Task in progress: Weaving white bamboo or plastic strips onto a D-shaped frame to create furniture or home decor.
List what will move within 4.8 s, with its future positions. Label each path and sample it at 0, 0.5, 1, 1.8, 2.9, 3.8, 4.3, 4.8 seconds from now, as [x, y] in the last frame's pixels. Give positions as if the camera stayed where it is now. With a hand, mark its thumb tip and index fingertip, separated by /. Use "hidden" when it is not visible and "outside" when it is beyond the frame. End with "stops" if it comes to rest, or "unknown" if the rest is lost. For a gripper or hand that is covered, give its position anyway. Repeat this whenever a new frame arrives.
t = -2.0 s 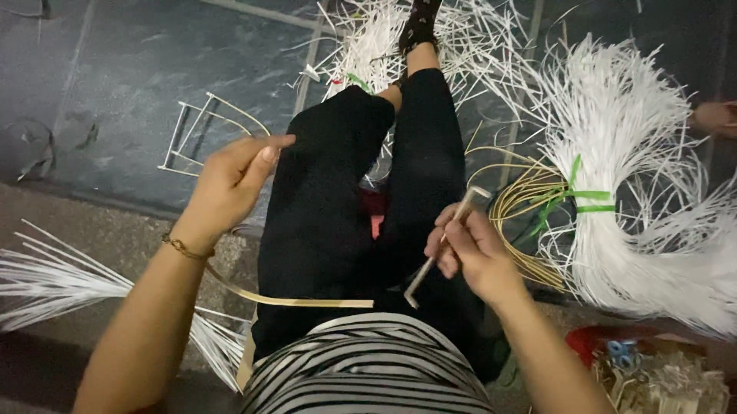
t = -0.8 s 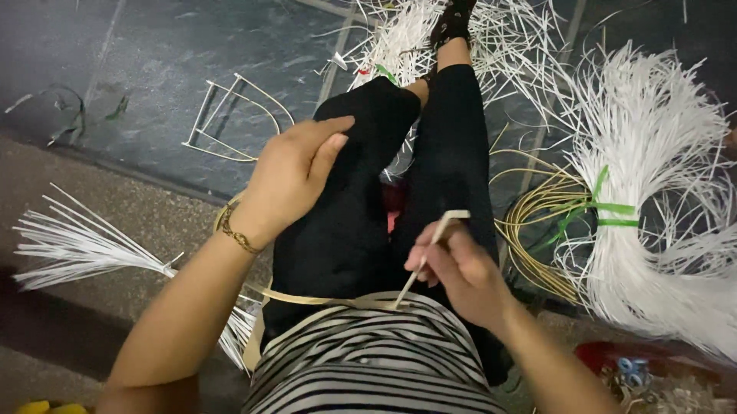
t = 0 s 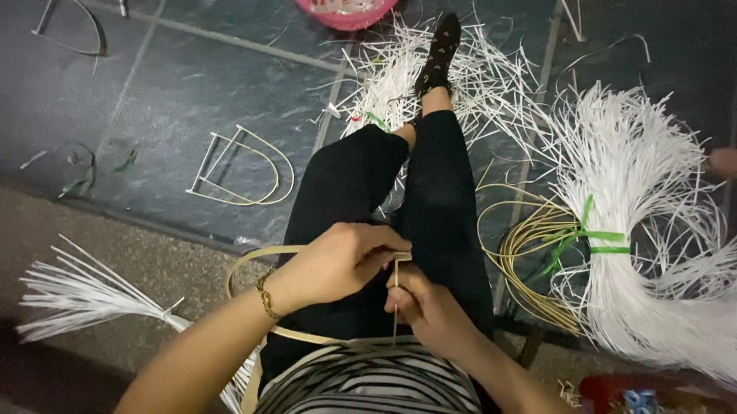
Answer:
long tan bamboo strip: [229, 282] [226, 285] [231, 282] [234, 282] [311, 278] [242, 286] [249, 287] [242, 297]
short bamboo crossbar with bent ends: [396, 297] [392, 294] [392, 299] [391, 301] [318, 310] hidden hidden [390, 292]
single white weaving strip: hidden hidden hidden hidden hidden [335, 242] [447, 223] [434, 190]
left hand: [390, 257]/[406, 245] [393, 256]/[406, 248] [392, 258]/[403, 247] [390, 259]/[400, 248] [310, 273]/[314, 269] [374, 260]/[383, 238] [387, 266]/[385, 259] [389, 263]/[386, 254]
right hand: [394, 289]/[391, 287] [390, 286]/[388, 283] [390, 286]/[386, 282] [385, 287]/[383, 278] [532, 259]/[530, 251] [427, 229]/[425, 227] [635, 197]/[637, 194] outside

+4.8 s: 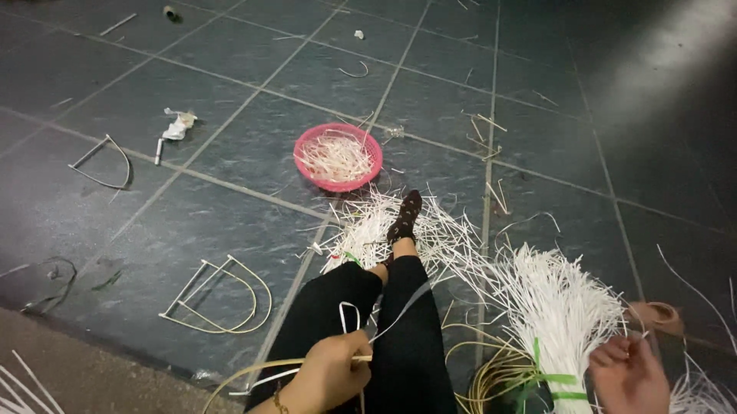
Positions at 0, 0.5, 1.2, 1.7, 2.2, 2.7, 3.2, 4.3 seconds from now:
long tan bamboo strip: [221, 388] [200, 393] [201, 395] [202, 396] [205, 399] [205, 396] [208, 399] outside
short bamboo crossbar with bent ends: [362, 397] [356, 413] outside outside [361, 413] outside outside outside
single white weaving strip: [403, 308] [395, 288] [403, 276] [405, 287] [397, 273] [359, 306] [390, 311] [378, 331]
left hand: [363, 367]/[362, 357] [352, 365]/[360, 348] [363, 367]/[358, 364] [366, 373]/[366, 363] [364, 381]/[371, 365] [369, 384]/[375, 373] [384, 384]/[376, 373] [354, 378]/[363, 371]
right hand: [636, 339]/[628, 340] [418, 331]/[406, 327] [380, 383]/[383, 372] [376, 375]/[375, 363] [370, 375]/[356, 347] [382, 390]/[390, 396] [391, 363]/[381, 348] [374, 410]/[366, 410]

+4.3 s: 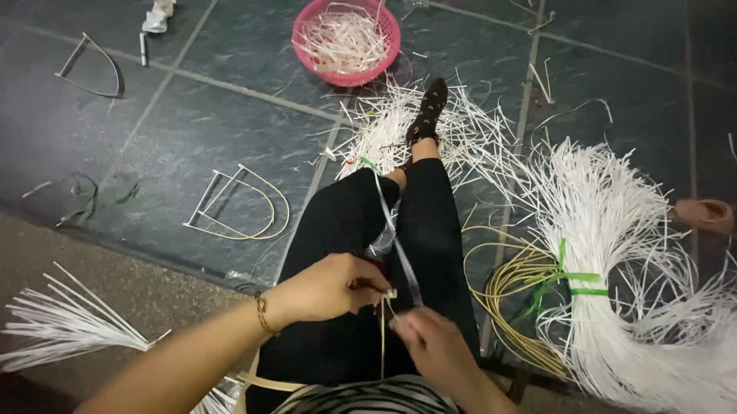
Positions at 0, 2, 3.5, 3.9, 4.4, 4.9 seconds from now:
long tan bamboo strip: [251, 380] [250, 372] [202, 340] [210, 341] [210, 330] [220, 327]
short bamboo crossbar with bent ends: [382, 336] [374, 324] [354, 335] [360, 331] [349, 321] [356, 334]
single white weaving strip: [401, 253] [501, 269] [430, 238] [403, 207] [432, 238] [434, 267]
left hand: [377, 302]/[387, 294] [365, 279]/[361, 279] [348, 316]/[343, 308] [343, 302]/[345, 286] [336, 289]/[342, 280] [348, 308]/[355, 297]
right hand: [401, 327]/[393, 327] [592, 257]/[576, 251] [356, 280]/[367, 312] [349, 294]/[359, 305] [349, 345]/[349, 351] [394, 246]/[384, 254]

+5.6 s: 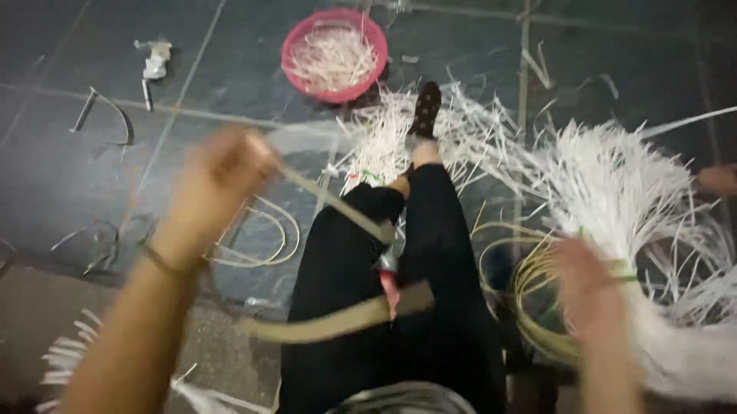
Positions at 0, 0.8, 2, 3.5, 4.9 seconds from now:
long tan bamboo strip: [240, 322] [283, 372] [293, 348] [268, 347] [252, 354]
short bamboo crossbar with bent ends: [334, 202] [426, 276] [406, 308] [403, 286] [382, 287]
single white weaving strip: [317, 136] [446, 242] [389, 292] [452, 292] [352, 296]
left hand: [269, 165]/[273, 167] [368, 258]/[381, 264] [355, 279]/[349, 269] [359, 284]/[355, 283] [342, 268]/[350, 269]
right hand: [619, 225]/[613, 230] [408, 277]/[389, 285] [366, 270]/[368, 288] [399, 256]/[395, 269] [362, 328]/[359, 323]

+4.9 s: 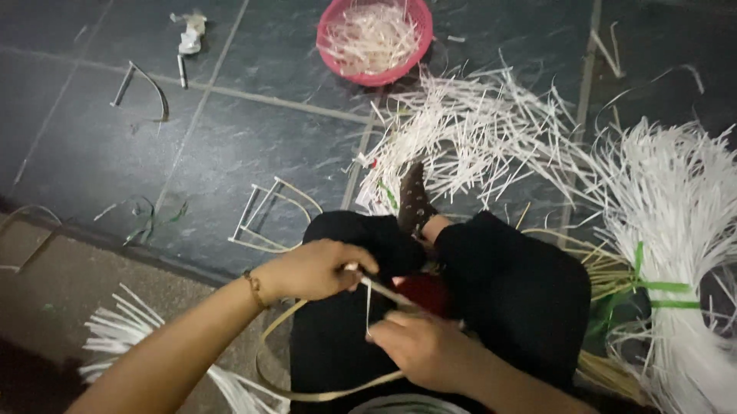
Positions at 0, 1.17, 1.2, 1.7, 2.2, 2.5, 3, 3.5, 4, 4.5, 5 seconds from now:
long tan bamboo strip: [260, 368] [269, 385] [268, 383] [262, 375] [258, 380] [257, 387] [257, 384] [255, 378] [281, 378] [277, 385] [289, 377]
short bamboo crossbar with bent ends: [403, 300] [421, 337] [418, 342] [422, 308] [418, 339] [395, 297] [399, 298] [409, 316] [399, 358] [399, 326] [403, 335]
single white weaving strip: [368, 310] [375, 309] [373, 311] [380, 318] [379, 312] [380, 322] [372, 327] [377, 330] [400, 320] [406, 292] [410, 283]
left hand: [359, 277]/[369, 276] [370, 314]/[368, 307] [368, 319]/[368, 312] [367, 301]/[365, 294] [374, 319]/[376, 313] [358, 295]/[353, 290] [356, 295]/[350, 290] [371, 309]/[363, 302] [379, 357]/[364, 346] [370, 319]/[361, 312] [376, 330]/[361, 325]
right hand: [377, 351]/[375, 342] [385, 328]/[374, 332] [387, 316]/[376, 319] [391, 348]/[385, 349] [386, 344]/[373, 346] [406, 356]/[392, 353] [378, 377]/[367, 382] [385, 372]/[376, 373] [416, 306]/[410, 311] [424, 286]/[414, 292] [432, 270]/[425, 274]

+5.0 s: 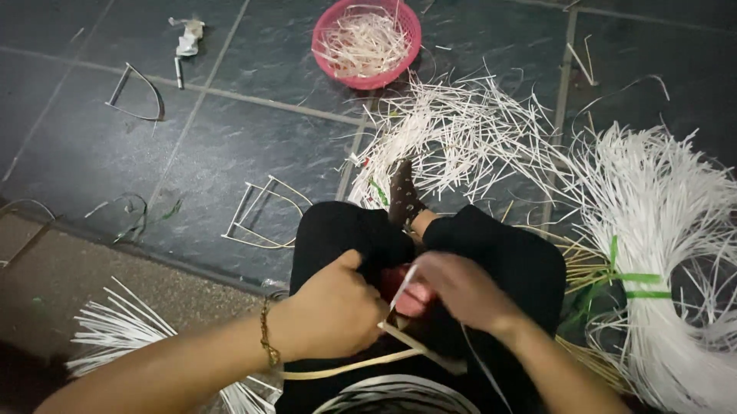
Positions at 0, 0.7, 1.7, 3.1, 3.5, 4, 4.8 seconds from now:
long tan bamboo strip: [286, 375] [269, 373] [279, 376] [276, 375] [277, 380] [277, 376] [265, 322]
short bamboo crossbar with bent ends: [397, 335] [397, 322] [398, 311] [390, 315] [385, 315] [386, 330] [386, 362]
single white weaving strip: [403, 287] [382, 332] [390, 337] [388, 344] [382, 347] [390, 336] [394, 354]
left hand: [371, 330]/[357, 325] [373, 322]/[363, 313] [370, 313]/[362, 310] [381, 321]/[373, 314] [381, 320]/[368, 315] [384, 338]/[383, 329] [381, 375]/[370, 358]
right hand: [423, 276]/[417, 281] [383, 361]/[379, 361] [407, 379]/[407, 392] [397, 379]/[381, 381] [420, 317]/[404, 320] [398, 376]/[379, 380] [405, 346]/[404, 354]

